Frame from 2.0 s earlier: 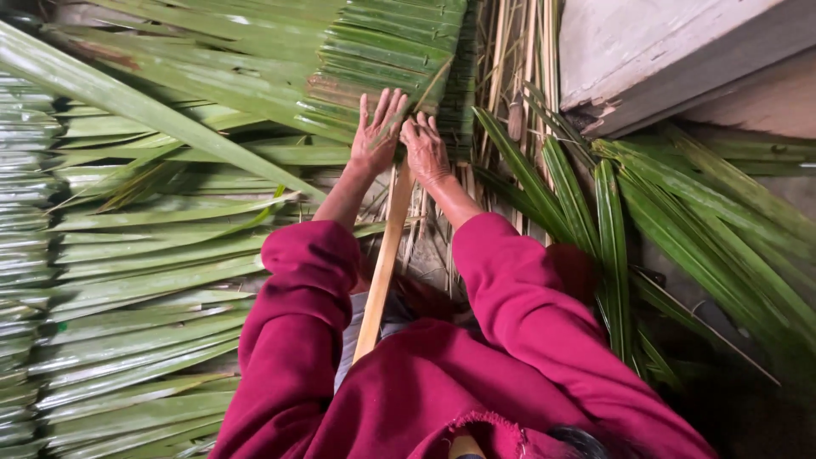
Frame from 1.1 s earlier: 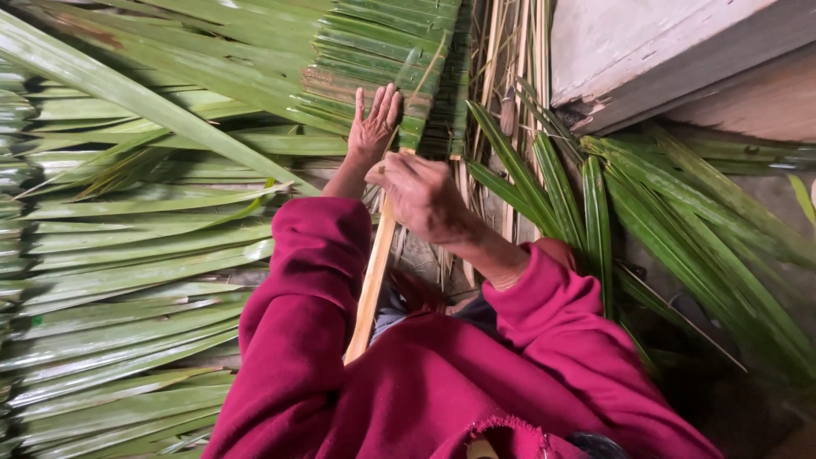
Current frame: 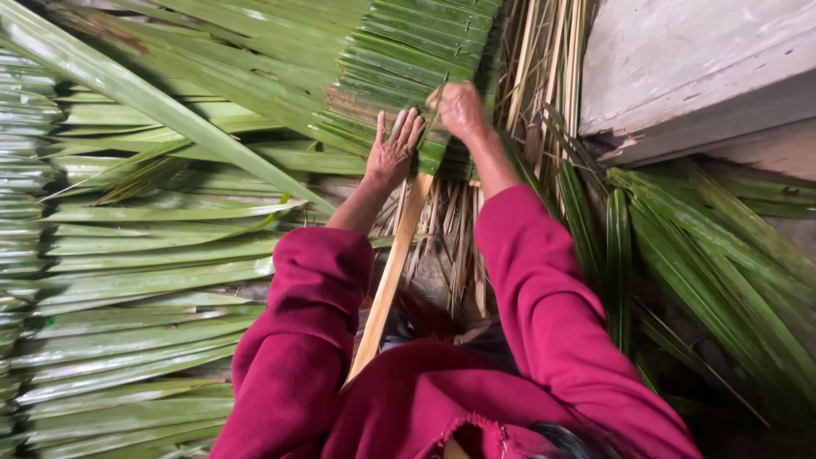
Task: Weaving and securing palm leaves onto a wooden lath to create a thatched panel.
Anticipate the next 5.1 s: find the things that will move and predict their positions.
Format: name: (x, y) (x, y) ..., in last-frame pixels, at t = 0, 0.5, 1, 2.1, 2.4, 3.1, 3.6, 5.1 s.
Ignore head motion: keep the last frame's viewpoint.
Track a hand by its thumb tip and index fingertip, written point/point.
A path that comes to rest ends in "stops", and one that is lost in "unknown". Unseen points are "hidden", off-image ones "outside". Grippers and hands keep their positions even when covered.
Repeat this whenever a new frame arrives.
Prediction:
right hand: (445, 92)/(447, 108) (420, 157)/(421, 146) (410, 153)/(415, 152) (408, 156)/(411, 157) (406, 159)/(411, 152) (399, 161)/(404, 163) (396, 166)/(402, 158) (411, 161)/(408, 160)

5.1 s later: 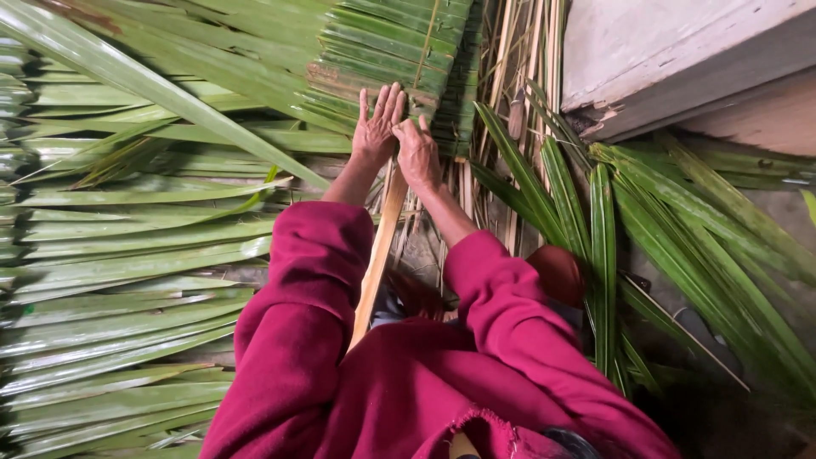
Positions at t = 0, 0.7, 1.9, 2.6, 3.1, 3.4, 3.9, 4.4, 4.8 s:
palm thatch panel on wooden lath: (391, 55) (385, 55) (390, 51) (390, 46) (385, 42) (371, 36) (369, 35) (377, 40) (379, 44)
thin stitching strip: (422, 57) (419, 59) (423, 57) (416, 39) stops
bunch of long green palm leaves: (547, 201) (547, 201) (547, 201) (547, 201) (547, 201) (533, 183) (542, 192) (550, 191) (554, 180)
left hand: (400, 125)/(400, 91) (396, 126)/(400, 91) (397, 128)/(404, 87) (384, 147)/(396, 98) (412, 145)/(399, 109) (410, 147)/(402, 113) (422, 151)/(404, 113) (425, 150)/(405, 110) (466, 163)/(461, 139)
right hand: (401, 131)/(398, 129) (392, 154)/(393, 158) (388, 160)/(396, 155) (396, 156)/(394, 160) (415, 150)/(417, 144) (516, 169)/(530, 157) (529, 202)/(549, 184) (542, 202)/(561, 183) (547, 184)/(566, 169)

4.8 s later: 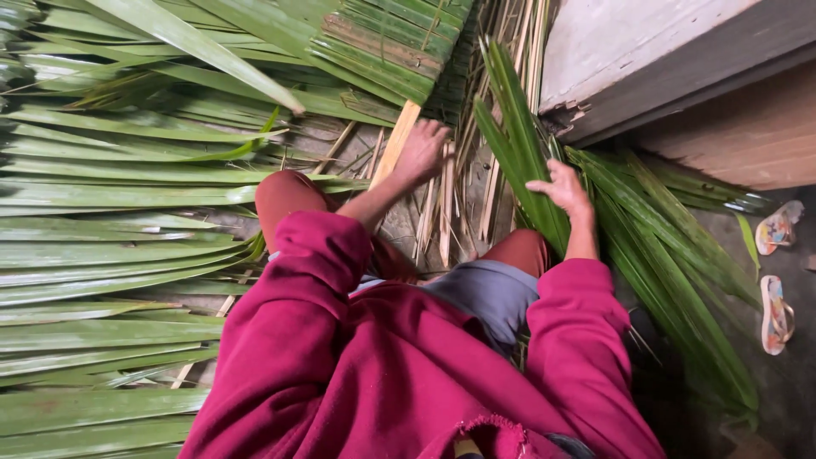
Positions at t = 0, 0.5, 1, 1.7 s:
bunch of long green palm leaves: (535, 181) (537, 156) (525, 147) (528, 141)
left hand: (452, 158)/(450, 133) (495, 105)/(496, 102) (513, 111)/(505, 108) (511, 135)/(513, 138)
right hand: (526, 186)/(544, 175) (536, 152)/(546, 147) (525, 157)/(535, 147) (542, 138)/(548, 109)

